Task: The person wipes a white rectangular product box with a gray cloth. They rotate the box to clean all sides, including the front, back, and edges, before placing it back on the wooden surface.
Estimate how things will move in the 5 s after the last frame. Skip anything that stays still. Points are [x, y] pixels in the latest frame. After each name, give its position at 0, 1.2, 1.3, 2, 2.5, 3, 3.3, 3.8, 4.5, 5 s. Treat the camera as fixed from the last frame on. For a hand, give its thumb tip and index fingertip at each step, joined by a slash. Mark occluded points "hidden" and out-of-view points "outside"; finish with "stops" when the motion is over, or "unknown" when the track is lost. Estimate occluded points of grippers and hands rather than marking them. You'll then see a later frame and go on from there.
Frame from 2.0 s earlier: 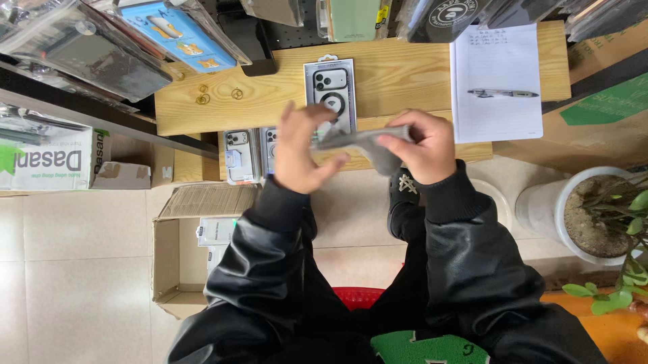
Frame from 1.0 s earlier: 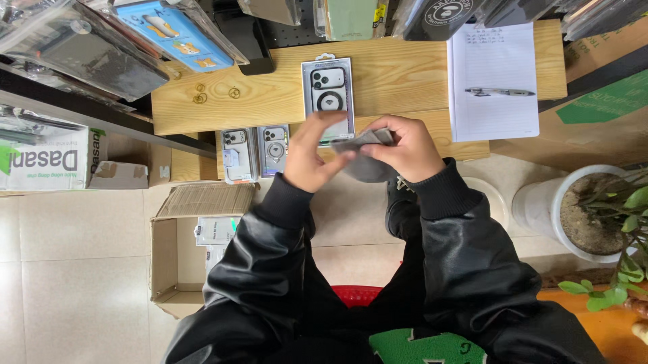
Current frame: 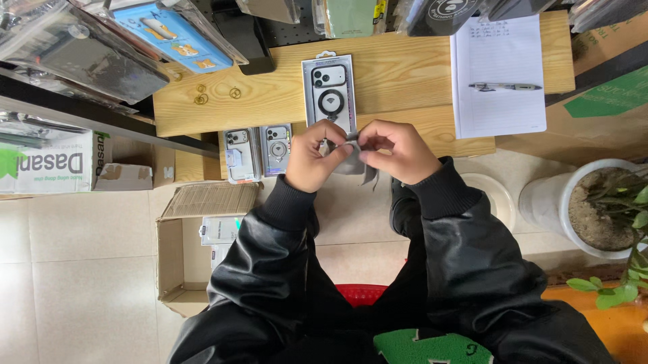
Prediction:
gray cloth: [356, 164] [332, 116] [334, 115] [340, 105] [349, 113] [354, 126] [349, 129] [349, 131] [348, 125] [340, 143]
left hand: [354, 149]/[346, 151] [251, 111]/[243, 113] [253, 108]/[240, 100] [257, 104]/[258, 106] [262, 106]/[263, 111] [292, 116]/[291, 119] [356, 138]/[348, 136] [353, 143]/[345, 137] [358, 145]/[346, 133] [329, 133]/[327, 125]
right hand: [360, 159]/[358, 151] [401, 113]/[406, 105] [406, 108]/[412, 95] [418, 97]/[426, 75] [435, 90]/[438, 84] [419, 101]/[425, 101] [360, 138]/[368, 133] [356, 143]/[360, 137] [359, 141]/[356, 142] [359, 147]/[365, 140]

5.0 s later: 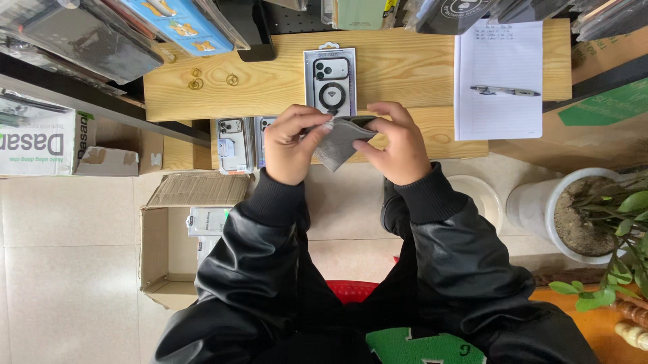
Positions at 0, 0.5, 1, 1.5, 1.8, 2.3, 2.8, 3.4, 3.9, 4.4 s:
gray cloth: [342, 140] [357, 135] [361, 168] [337, 137] [328, 126] [342, 132] [347, 143] [358, 123] [405, 103] [391, 97]
white phone case box: [330, 89] [330, 89] [330, 89] [330, 89] [330, 89] [330, 89] [330, 89] [330, 89] [330, 89] [370, 135]
left hand: [333, 129]/[331, 120] [320, 140]/[327, 115] [371, 165]/[345, 172] [322, 130]/[321, 144] [320, 118]/[327, 137] [312, 116]/[306, 98] [284, 104]/[310, 113] [329, 125]/[318, 124] [321, 119]/[298, 113] [347, 158]/[353, 138]
right hand: [360, 145]/[368, 137] [386, 128]/[403, 107] [361, 153]/[364, 133] [385, 136]/[387, 123] [321, 182]/[334, 115] [362, 142]/[360, 116] [380, 129]/[355, 118] [409, 101]/[372, 97] [449, 90]/[429, 80] [398, 122]/[385, 83]

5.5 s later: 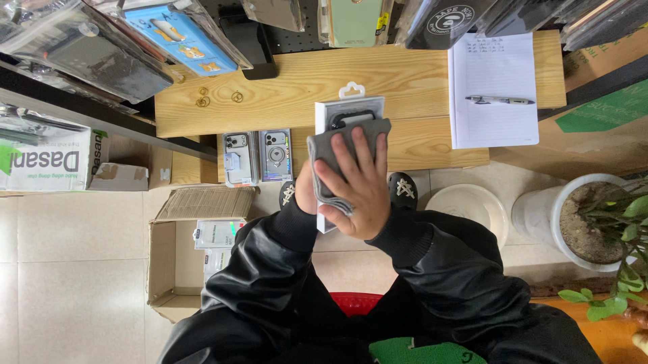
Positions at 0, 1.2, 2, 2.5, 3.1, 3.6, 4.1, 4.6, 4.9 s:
gray cloth: [346, 162] [364, 132] [307, 210] [374, 144] [349, 142] [317, 186] [333, 179] [359, 120] [347, 139]
white phone case box: [350, 162] [354, 172] [303, 146] [307, 148] [344, 169] [303, 139] [277, 133] [348, 172] [332, 160]
left hand: [313, 181]/[317, 144] [347, 159]/[366, 132] [254, 125]/[299, 100] [280, 122]/[313, 110] [314, 137]/[350, 123] [271, 116]/[314, 95] [253, 117]/[293, 95] [308, 141]/[344, 127] [285, 133]/[330, 112]
right hand: [319, 214]/[316, 168] [349, 174]/[362, 114] [298, 260]/[270, 228] [405, 151]/[383, 118] [327, 186]/[327, 135] [299, 232]/[286, 191] [350, 181]/[324, 150] [358, 155]/[357, 102] [335, 174]/[338, 126]

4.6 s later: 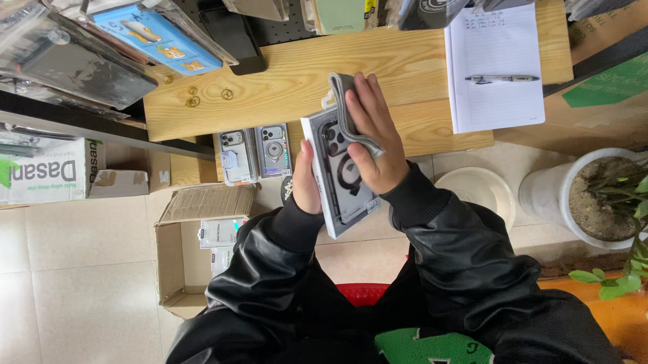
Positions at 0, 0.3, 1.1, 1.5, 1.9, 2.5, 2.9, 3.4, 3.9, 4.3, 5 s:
gray cloth: [350, 114] [339, 136] [355, 146] [341, 130] [322, 159] [298, 204] [321, 208] [418, 111] [368, 146] [335, 211] [350, 164]
white phone case box: [342, 170] [323, 159] [275, 138] [347, 172] [333, 166] [291, 143] [260, 133] [333, 161] [339, 166] [299, 137] [326, 155]
left hand: [300, 139]/[337, 121] [275, 133]/[321, 107] [227, 127]/[256, 97] [317, 141]/[340, 124] [304, 132]/[330, 123] [249, 124]/[284, 98] [209, 117]/[238, 94] [302, 122]/[336, 108] [313, 131]/[317, 101] [271, 117]/[275, 93] [299, 124]/[307, 102]
right hand: [352, 152]/[347, 96] [329, 172]/[329, 122] [378, 132]/[377, 123] [328, 174]/[329, 114] [310, 209]/[294, 162] [298, 256]/[271, 220] [332, 209]/[294, 182] [474, 111]/[427, 75] [396, 205]/[352, 148] [373, 272]/[316, 228] [383, 199]/[343, 160]

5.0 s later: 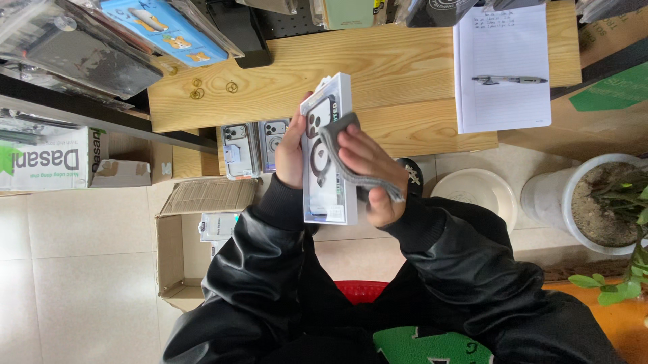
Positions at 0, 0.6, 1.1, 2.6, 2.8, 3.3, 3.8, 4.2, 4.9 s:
gray cloth: [351, 162] [389, 145] [350, 166] [340, 171] [344, 174] [357, 162] [352, 113] [328, 148] [346, 170]
white phone case box: [328, 152] [327, 140] [327, 148] [284, 128] [272, 121] [279, 115] [355, 165] [329, 146] [279, 125]
left hand: [302, 120]/[310, 98] [296, 119]/[300, 97] [299, 118]/[303, 96] [249, 110]/[252, 90] [230, 110]/[246, 95] [233, 114]/[267, 82] [334, 143]/[366, 128] [301, 123]/[332, 108] [268, 108]/[269, 87]
right hand: [384, 198]/[345, 158] [425, 162]/[383, 120] [386, 205]/[344, 166] [361, 192]/[329, 162] [367, 194]/[331, 166] [377, 141]/[342, 135] [351, 165]/[346, 96] [311, 200]/[300, 150] [374, 150]/[373, 145]

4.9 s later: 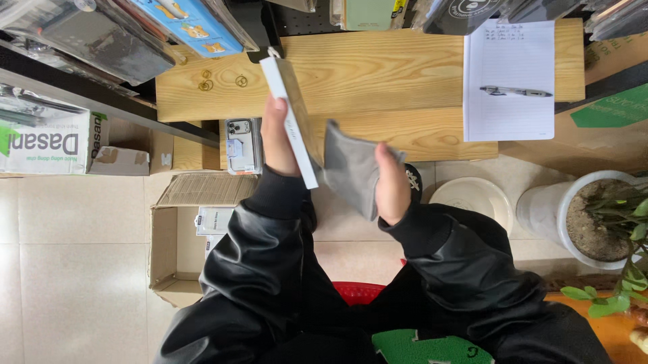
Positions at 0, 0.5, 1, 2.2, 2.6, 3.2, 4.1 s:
gray cloth: [354, 170] [366, 125] [334, 162] [341, 159] [357, 150] [397, 138] [360, 139]
white phone case box: [292, 121] [354, 150] [327, 134] [335, 135] [352, 137] [331, 117] [347, 127]
left hand: [284, 103]/[284, 83] [371, 141]/[346, 101] [325, 120]/[309, 93] [311, 107]/[316, 91] [355, 153]/[340, 91] [342, 124]/[313, 89] [366, 149]/[330, 91]
right hand: [385, 152]/[382, 147] [369, 167]/[356, 123] [336, 209]/[317, 172] [354, 198]/[329, 158] [375, 188]/[348, 144] [425, 154]/[387, 116] [374, 171]/[349, 132]

